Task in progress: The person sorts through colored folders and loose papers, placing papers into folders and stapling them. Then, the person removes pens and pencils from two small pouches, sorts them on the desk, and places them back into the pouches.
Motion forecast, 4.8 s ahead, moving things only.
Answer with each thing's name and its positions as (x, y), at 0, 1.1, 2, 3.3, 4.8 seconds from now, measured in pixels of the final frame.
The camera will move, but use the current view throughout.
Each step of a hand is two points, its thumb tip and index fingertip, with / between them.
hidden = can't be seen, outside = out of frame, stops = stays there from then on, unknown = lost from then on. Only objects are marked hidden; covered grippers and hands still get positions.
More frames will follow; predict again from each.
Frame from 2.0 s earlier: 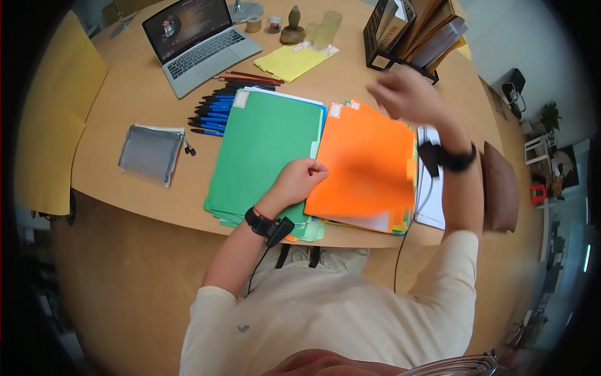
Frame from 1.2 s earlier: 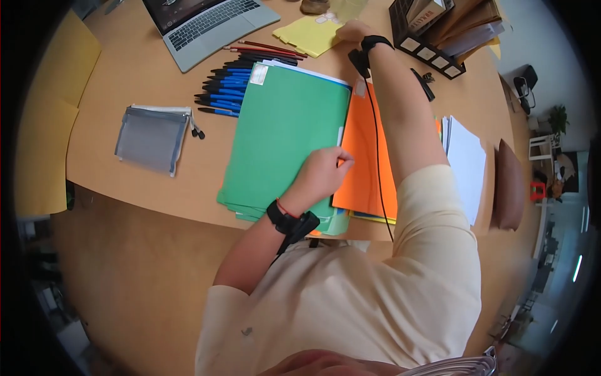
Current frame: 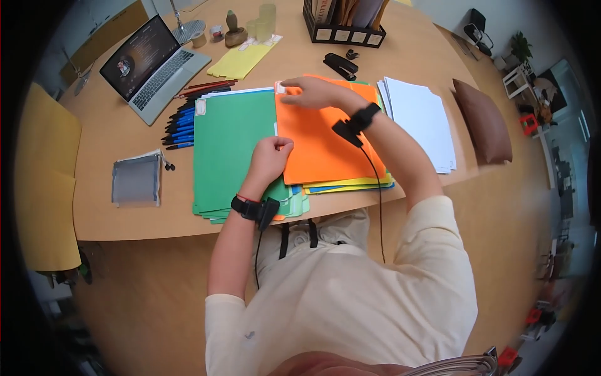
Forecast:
orange file folder: (327, 136) (248, 143) (278, 113) stops
orange file folder: hidden (336, 122) (339, 123) (296, 124) (281, 134)
white paper sheet: (423, 122) (423, 122) (423, 121) (359, 121) (340, 138)
left hand: (290, 144)/(288, 143) (206, 179)/(196, 167) (325, 169)/(319, 161) (292, 165)/(300, 170) (300, 171)/(306, 189)
right hand: (282, 103)/(284, 88) (346, 164)/(351, 142) (404, 163)/(412, 148) (332, 170)/(328, 155) (337, 107)/(333, 98)

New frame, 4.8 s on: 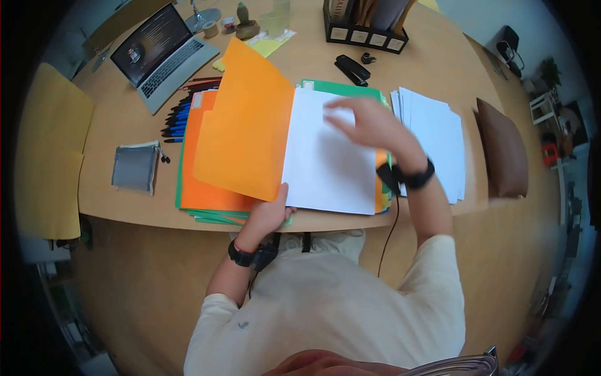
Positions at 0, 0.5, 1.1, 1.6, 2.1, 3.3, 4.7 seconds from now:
orange file folder: (272, 141) (269, 135) (274, 139) (274, 140) (278, 136) (343, 141) (319, 153)
white paper sheet: (331, 155) (330, 153) (330, 157) (330, 160) (331, 154) (342, 205) hidden
black stapler: (352, 70) (339, 62) (313, 68) (312, 72) (343, 63) (350, 65) (350, 65)
left hand: (287, 183)/(291, 202) (285, 188)/(288, 202) (287, 203)/(286, 199) (284, 188)/(288, 207) (287, 191)/(286, 204) (297, 201)/(298, 177) (290, 190)/(287, 177)
right hand: (330, 121)/(329, 110) (340, 65)/(346, 58) (311, 44)/(318, 49) (311, 43)/(313, 56) (337, 57)/(344, 56) (355, 177)/(360, 152) (271, 56)/(285, 53)

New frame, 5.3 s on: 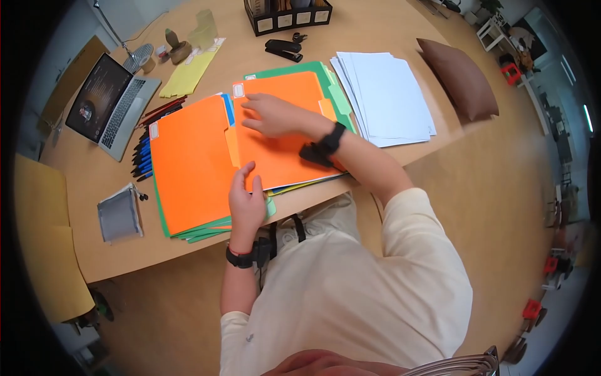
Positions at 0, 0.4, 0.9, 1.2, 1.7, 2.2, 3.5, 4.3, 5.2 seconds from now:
orange file folder: (282, 136) (206, 154) (201, 159) stops
green file folder: (324, 85) (324, 85) (324, 85) (324, 85) (303, 124) (298, 124) (242, 140) (232, 133) (222, 136)
white paper sheet: (386, 97) (386, 97) (386, 97) (386, 97) (386, 97) (387, 94) (297, 129) (280, 137) (277, 131)
black stapler: (284, 50) (284, 50) (284, 50) (284, 50) (284, 50) (284, 50) (284, 50) (284, 50) (248, 49)
left hand: (258, 178)/(253, 166) (182, 213)/(180, 205) (225, 190)/(207, 181) (303, 179)/(287, 157) (296, 183)/(289, 171) (267, 173)/(265, 173) (238, 185)/(244, 184) (243, 172)/(251, 179) (240, 175)/(252, 191)
right hand: (244, 125)/(246, 110) (325, 145)/(327, 126) (327, 146)/(328, 128) (341, 140)/(339, 128) (372, 138)/(379, 123) (386, 127)/(387, 121) (279, 197)/(275, 173) (276, 109)/(274, 105) (241, 37)/(258, 30)

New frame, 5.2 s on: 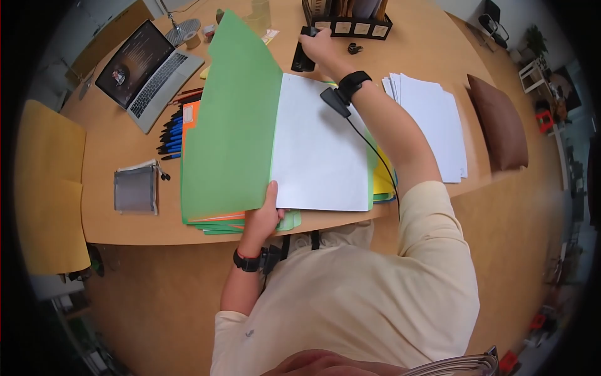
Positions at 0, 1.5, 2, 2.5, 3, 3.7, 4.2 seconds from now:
green file folder: (263, 136) (263, 135) (265, 140) (333, 135) (327, 138) (310, 148) (310, 148)
white paper sheet: (321, 146) (323, 146) (324, 149) (340, 202) hidden hidden hidden
black stapler: (304, 51) (330, 57) stops
left hand: (274, 182)/(283, 199) (275, 182)/(281, 193) (276, 183)/(281, 193) (302, 193)/(293, 167) (286, 177)/(279, 169) (281, 168)/(275, 175) (280, 169)/(274, 176)
right hand: (299, 36)/(317, 32) (327, 53)/(332, 53) (331, 57)/(342, 46) (347, 175)/(343, 145) (366, 110)/(365, 107) (255, 52)/(262, 53) (251, 52)/(258, 50)

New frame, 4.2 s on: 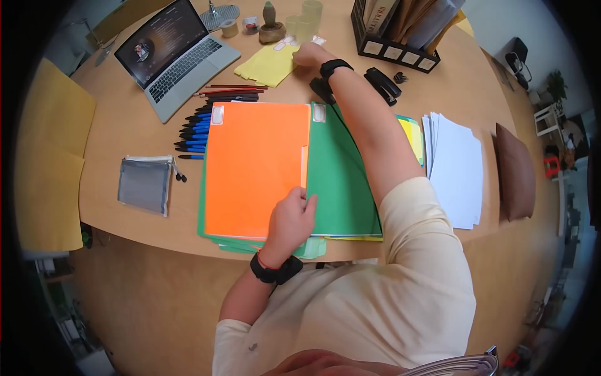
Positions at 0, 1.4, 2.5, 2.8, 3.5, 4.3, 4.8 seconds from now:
green file folder: (343, 179) (287, 174) (271, 185) stops
yellow file folder: (411, 139) (411, 139) (411, 139) (389, 181) (392, 189) (396, 200) (359, 188)
white paper sheet: (458, 169) (458, 169) (458, 169) (458, 169) (458, 169) (459, 172) (414, 182)
left hand: (315, 197)/(306, 201) (230, 199)/(231, 197) (373, 232)/(371, 211) (366, 230)/(361, 214) (370, 241)/(368, 234) (366, 233)/(364, 232) (317, 236)/(319, 229)
right hand: (294, 56)/(299, 55) (384, 181)/(385, 157) (434, 206)/(438, 191) (431, 205)/(442, 191) (431, 202)/(436, 194) (441, 201)/(439, 201) (391, 223)/(391, 216)

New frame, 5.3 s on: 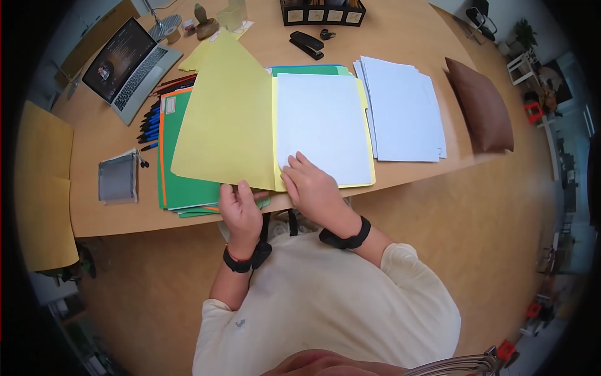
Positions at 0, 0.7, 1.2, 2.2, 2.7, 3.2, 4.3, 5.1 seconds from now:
yellow file folder: (263, 130) (261, 127) (246, 119) (244, 119) (242, 119) (244, 120) (245, 121) (310, 124)
white paper sheet: (322, 129) (320, 130) (300, 128) (299, 126) (296, 129) (298, 133) (296, 124) (328, 176)
black stapler: (306, 44) (306, 44) (306, 44) (280, 37) (268, 45) (271, 41) (306, 43) (308, 42)
left hand: (241, 180)/(243, 169) (278, 167)/(279, 173) (251, 160)/(258, 169) (249, 164)/(260, 177) (247, 162)/(259, 177) (250, 164)/(260, 175) (248, 163)/(258, 173) (281, 169)/(277, 163)
right hand: (285, 180)/(288, 170) (303, 187)/(295, 160) (292, 39)/(301, 37) (274, 27)/(279, 35) (259, 36)/(267, 44) (261, 29)/(269, 41) (305, 33)/(320, 28) (366, 155)/(355, 144)

